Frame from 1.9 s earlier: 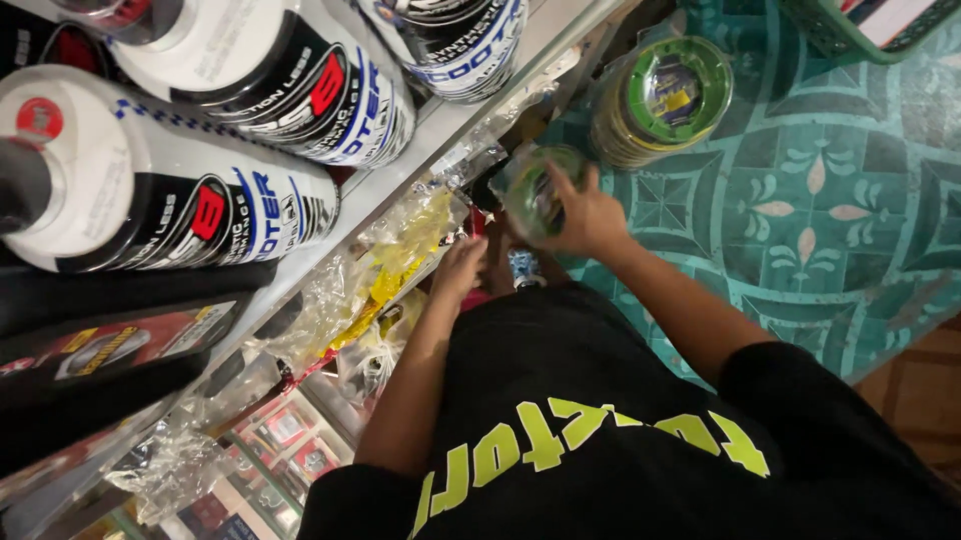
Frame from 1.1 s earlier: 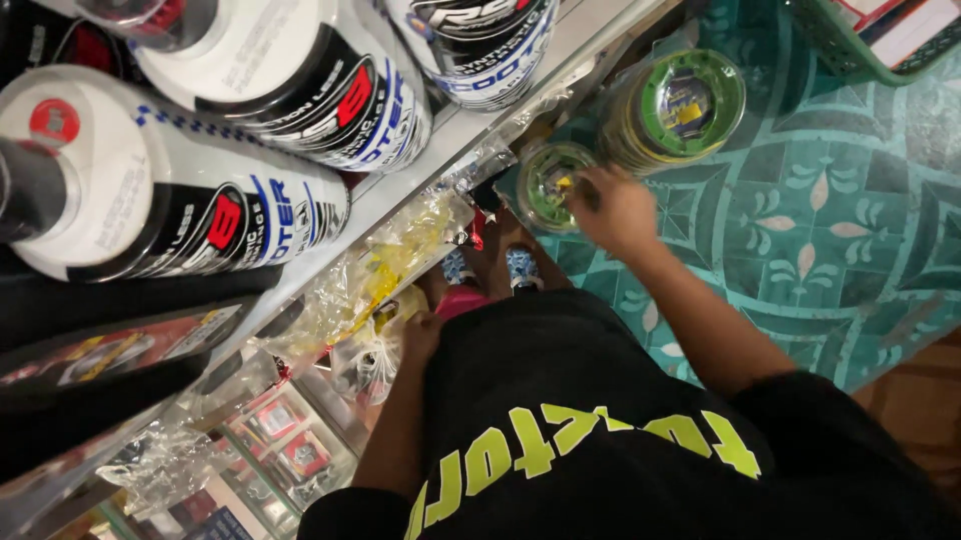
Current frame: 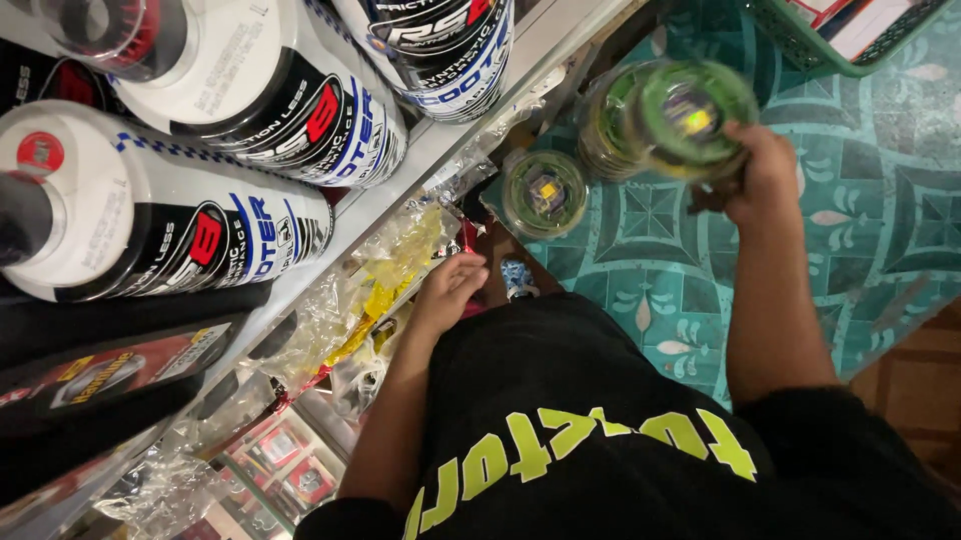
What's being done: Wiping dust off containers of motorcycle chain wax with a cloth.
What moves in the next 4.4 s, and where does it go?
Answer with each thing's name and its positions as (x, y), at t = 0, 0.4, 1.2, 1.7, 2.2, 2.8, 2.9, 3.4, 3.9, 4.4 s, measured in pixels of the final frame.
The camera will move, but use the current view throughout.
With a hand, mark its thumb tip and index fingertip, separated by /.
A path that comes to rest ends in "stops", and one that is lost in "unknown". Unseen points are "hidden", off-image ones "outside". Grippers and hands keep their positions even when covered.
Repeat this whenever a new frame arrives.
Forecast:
round green and yellow plastic container: (691, 117) (530, 225) (518, 250) (523, 257) (520, 270) (524, 265) (531, 261) (536, 262) (523, 270) (540, 269)
small grey-brown cloth: (710, 197) (607, 264) (534, 238) (605, 204) (562, 234) (576, 233) (583, 226) (592, 199) (539, 239) (542, 236)
left hand: (487, 274)/(483, 260) (461, 235)/(488, 209) (462, 242)/(493, 220) (544, 317)/(527, 254) (529, 314)/(524, 291) (521, 306)/(533, 242) (519, 308)/(534, 261) (525, 308)/(517, 298) (536, 313)/(523, 300) (527, 322)/(527, 262)
right hand: (735, 122)/(730, 138) (577, 232)/(581, 186) (564, 228)/(548, 217) (640, 183)/(655, 166) (561, 227)/(559, 224) (562, 208)/(562, 211) (575, 197)/(571, 205) (595, 200)/(588, 206) (526, 273)/(523, 267) (605, 203)/(562, 206)

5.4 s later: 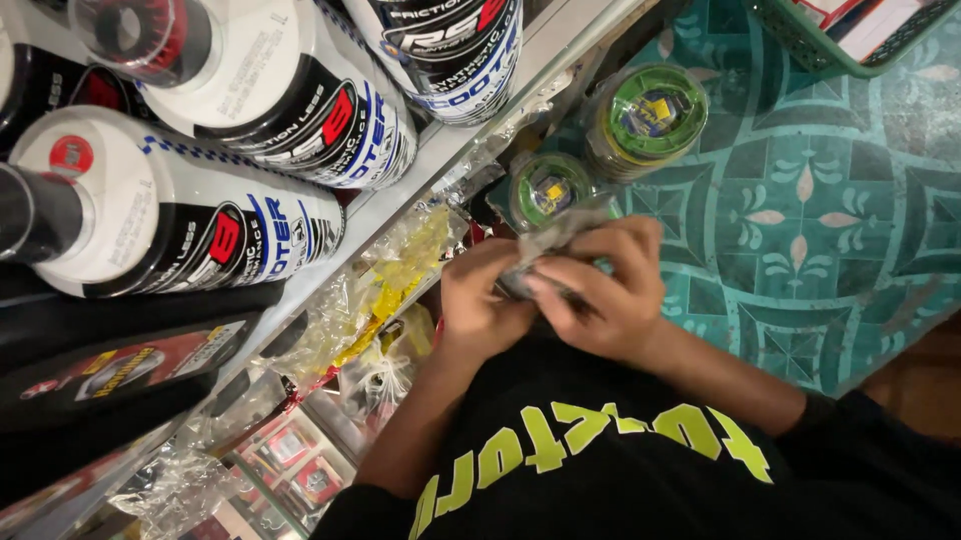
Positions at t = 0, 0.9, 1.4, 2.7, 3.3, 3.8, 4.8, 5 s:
small grey-brown cloth: (559, 235) (609, 211) (599, 220) (574, 249) (542, 266) (619, 207) (607, 189) (574, 239)
left hand: (541, 285)/(537, 264) (547, 286)/(533, 262) (542, 289)/(531, 261) (538, 295)/(534, 259) (547, 277)/(536, 252) (535, 293)/(517, 259) (543, 267)/(509, 251) (546, 270)/(529, 244)
right hand: (530, 271)/(534, 259) (610, 219)/(606, 209) (595, 231)/(594, 221) (563, 250)/(568, 228) (549, 263)/(560, 261) (620, 204)/(624, 210) (614, 185)/(610, 170) (549, 242)/(553, 219)

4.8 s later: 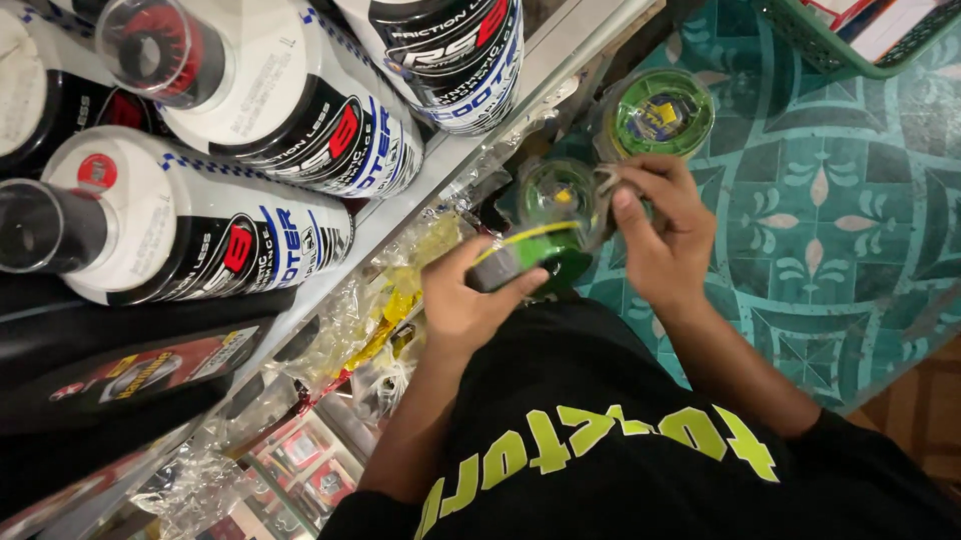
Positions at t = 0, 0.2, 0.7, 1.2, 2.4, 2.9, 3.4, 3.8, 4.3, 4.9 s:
round green and yellow plastic container: (529, 260) (532, 267) (499, 224) (514, 261) (529, 269) (530, 273) (506, 247) (503, 257) (500, 244) (521, 253)
small grey-brown cloth: (604, 195) (571, 246) (531, 341) (553, 217) (506, 266) (517, 258) (494, 297) (558, 188) (553, 235) (530, 215)
left hand: (542, 273)/(508, 258) (546, 276)/(528, 250) (398, 241)/(505, 203) (473, 277)/(488, 230) (477, 263)/(522, 242) (475, 268)/(525, 242) (443, 255)/(480, 226) (428, 299)/(451, 240) (429, 261)/(452, 228) (453, 227)/(516, 217)
right hand: (610, 191)/(606, 177) (547, 249)/(550, 226) (509, 350)/(503, 317) (539, 241)/(527, 180) (516, 279)/(499, 232) (521, 269)/(507, 230) (501, 334)/(475, 301) (546, 229)/(521, 194) (531, 272)/(521, 254) (619, 226)/(590, 200)

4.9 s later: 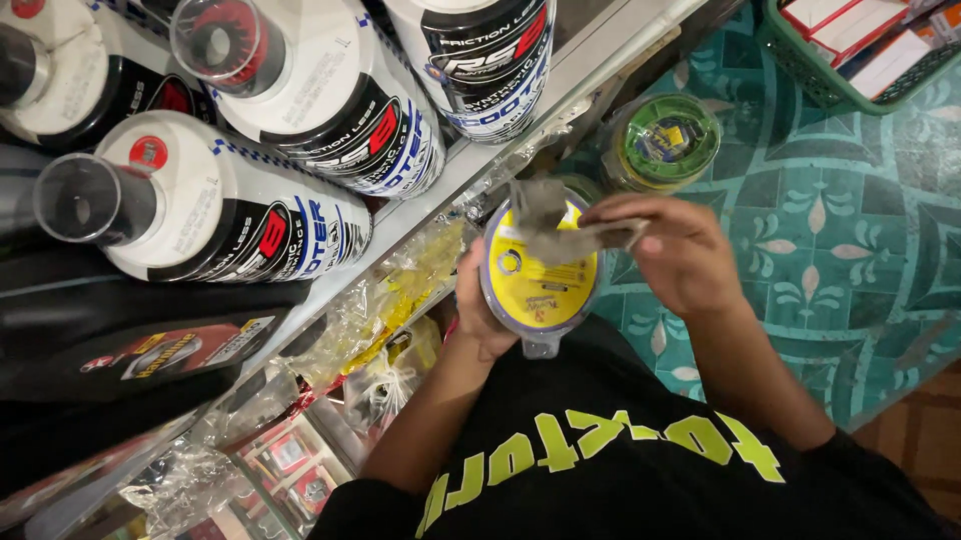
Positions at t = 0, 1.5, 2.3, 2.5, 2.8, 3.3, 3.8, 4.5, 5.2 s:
round green and yellow plastic container: (541, 262) (550, 272) (561, 285) (559, 282) (557, 288) (555, 281) (558, 285) (552, 282) (532, 269)
small grey-brown cloth: (556, 225) (509, 266) (571, 200) (562, 219) (601, 206) (575, 227) (560, 244) (575, 240) (599, 209)
left hand: (477, 232)/(538, 228) (500, 255)/(538, 255) (511, 273)/(567, 261) (506, 263)/(553, 258) (513, 267)/(559, 266) (502, 275)/(546, 256) (507, 285)/(548, 247) (505, 268)/(568, 231) (460, 262)/(496, 253)
right hand: (643, 241)/(614, 214) (543, 295)/(531, 285) (606, 220)/(594, 206) (557, 271)/(557, 255) (581, 237)/(586, 237) (577, 257)/(569, 242) (569, 268)/(560, 248) (549, 283)/(559, 284) (576, 245)/(600, 257)

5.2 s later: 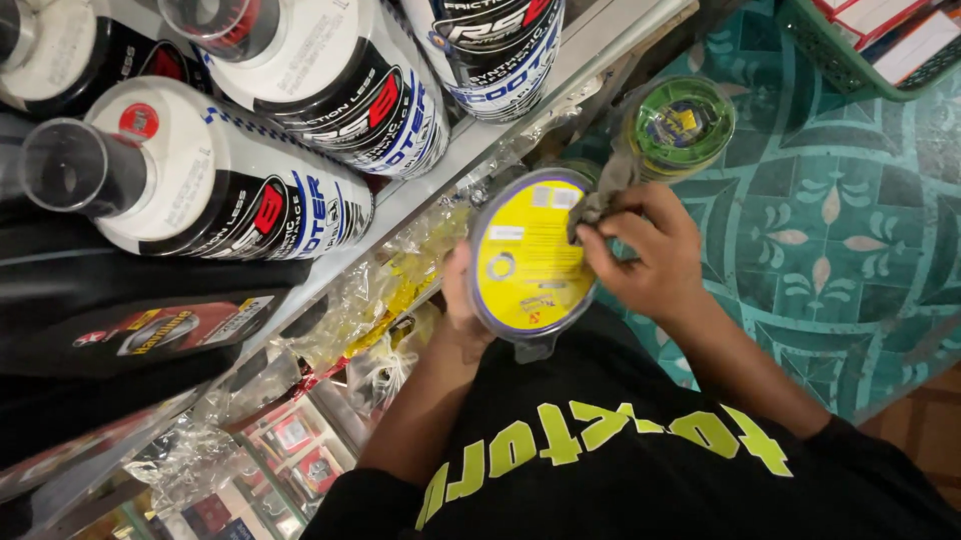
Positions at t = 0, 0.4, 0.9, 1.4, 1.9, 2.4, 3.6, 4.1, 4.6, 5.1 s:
round green and yellow plastic container: (535, 255) (536, 246) (517, 232) (546, 225) (572, 239) (547, 237) (577, 190) stops
round green and yellow plastic container: (682, 123) (682, 123) (682, 123) (682, 123) (682, 123) (682, 123) (682, 123) (682, 123) (681, 115) (645, 97)
small grey-brown cloth: (604, 192) (531, 306) (542, 232) (580, 247) (632, 189) (599, 306) (644, 205) hidden hidden hidden
left hand: (461, 248)/(498, 239) (464, 230)/(504, 233) (441, 210)/(496, 207) (472, 209)/(545, 234) (554, 272)/(536, 234) (532, 259)/(513, 242) (478, 321)/(469, 315) (477, 319)/(469, 311) (484, 289)/(478, 279) (498, 290)/(491, 268)
right hand: (580, 229)/(604, 242) (529, 319)/(517, 290) (541, 304)/(547, 271) (586, 274)/(607, 274) (618, 194)/(634, 198) (550, 264)/(560, 250) (620, 212)/(642, 193) (687, 192)/(704, 152) (648, 170)/(695, 110) (632, 173)/(672, 79)

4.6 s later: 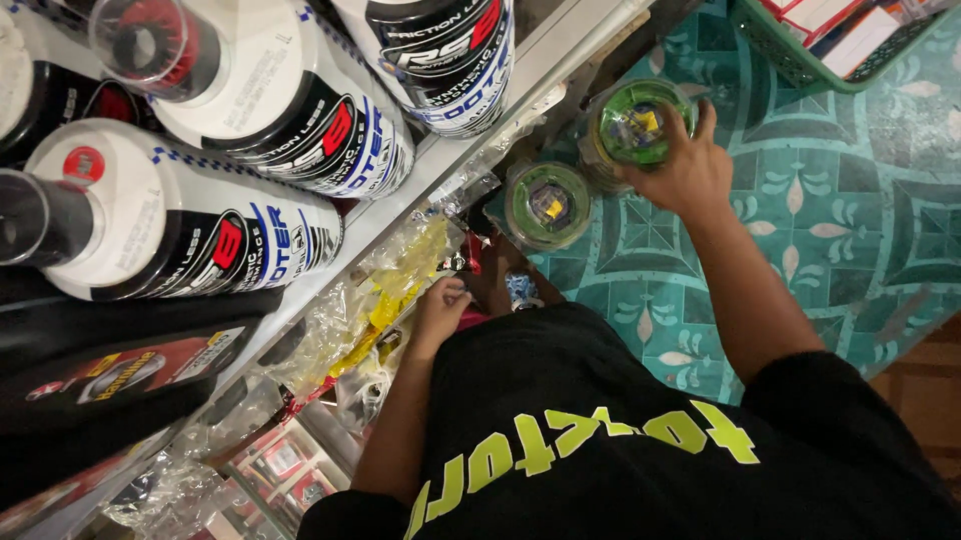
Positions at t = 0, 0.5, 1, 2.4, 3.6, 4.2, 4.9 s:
round green and yellow plastic container: (641, 125) (621, 122) (510, 232) (523, 268) (505, 261) (527, 239) (521, 234)
small grey-brown cloth: hidden hidden (580, 302) (501, 241) (542, 279) (612, 180) (486, 256)
left hand: (469, 299)/(462, 289) (482, 300)/(474, 278) (518, 271)/(492, 183) (491, 235)/(542, 189) (429, 222)/(485, 202) (470, 229)/(490, 219) (461, 208)/(483, 233)
right hand: (621, 170)/(662, 109) (605, 174)/(636, 79) (540, 287)/(545, 208) (514, 276)/(508, 250) (536, 312)/(551, 270) (576, 218)/(590, 187) (482, 312)/(470, 277)

